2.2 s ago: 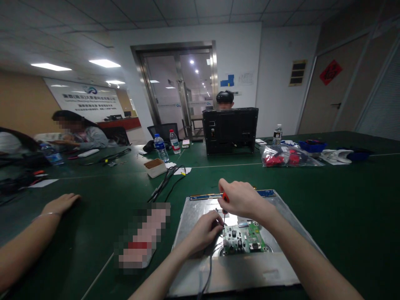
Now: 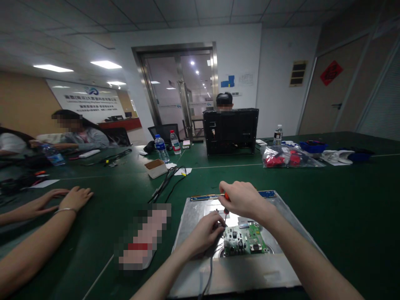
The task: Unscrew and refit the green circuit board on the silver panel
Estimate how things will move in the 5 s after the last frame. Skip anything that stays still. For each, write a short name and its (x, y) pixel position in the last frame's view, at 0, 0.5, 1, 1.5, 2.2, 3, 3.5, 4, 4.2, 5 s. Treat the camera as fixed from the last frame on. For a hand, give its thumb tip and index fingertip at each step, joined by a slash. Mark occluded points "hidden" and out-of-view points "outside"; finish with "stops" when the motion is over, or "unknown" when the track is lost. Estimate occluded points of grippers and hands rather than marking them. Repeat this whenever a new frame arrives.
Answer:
right hand: (221, 197)/(224, 194) (225, 202)/(221, 194) (225, 204)/(221, 195) (221, 207)/(221, 195) (224, 204)/(222, 195) (222, 203)/(223, 196) (228, 205)/(221, 196) (226, 204)/(222, 199) (228, 207)/(222, 198) (221, 205)/(225, 196)

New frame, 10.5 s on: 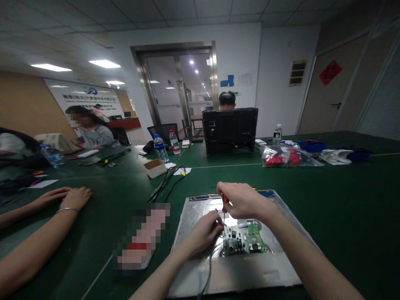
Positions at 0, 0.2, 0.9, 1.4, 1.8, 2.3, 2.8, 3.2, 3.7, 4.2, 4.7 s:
right hand: (226, 207)/(219, 197) (222, 205)/(221, 198) (220, 207)/(220, 199) (222, 208)/(222, 198) (218, 203)/(223, 196) (219, 204)/(224, 196) (219, 206)/(223, 197) (218, 204)/(223, 197) stops

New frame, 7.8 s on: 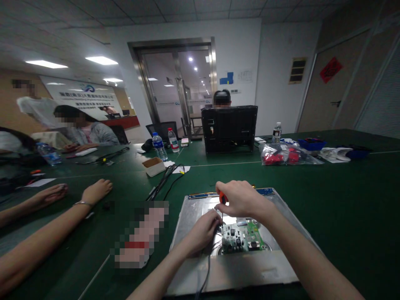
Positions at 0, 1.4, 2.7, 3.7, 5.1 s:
right hand: (218, 206)/(220, 197) (222, 199)/(222, 194) (225, 201)/(223, 195) (221, 200)/(221, 195) (219, 198)/(221, 197)

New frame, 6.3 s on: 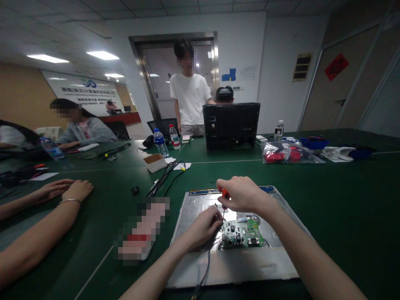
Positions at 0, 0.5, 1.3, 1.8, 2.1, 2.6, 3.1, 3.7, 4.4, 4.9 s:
orange-handled screwdriver: (225, 196) (223, 196) (225, 196) (226, 196) (226, 195) (226, 195) (225, 195) (226, 195) (225, 195) (231, 187)
left hand: (220, 222)/(221, 224) (219, 223)/(222, 224) (219, 222)/(223, 224) (220, 223)/(222, 223) (219, 223)/(222, 224) (220, 222)/(222, 223) (219, 223)/(222, 224) (219, 222)/(222, 224) (219, 223)/(222, 224) (212, 216)/(216, 214)
right hand: (220, 199)/(222, 194) (217, 205)/(222, 195) (219, 196)/(223, 194) (223, 196)/(223, 194) (221, 200)/(223, 193) (222, 196)/(224, 192) (220, 197)/(223, 193) (222, 196)/(224, 193) (221, 199)/(222, 192) (226, 190)/(229, 186)

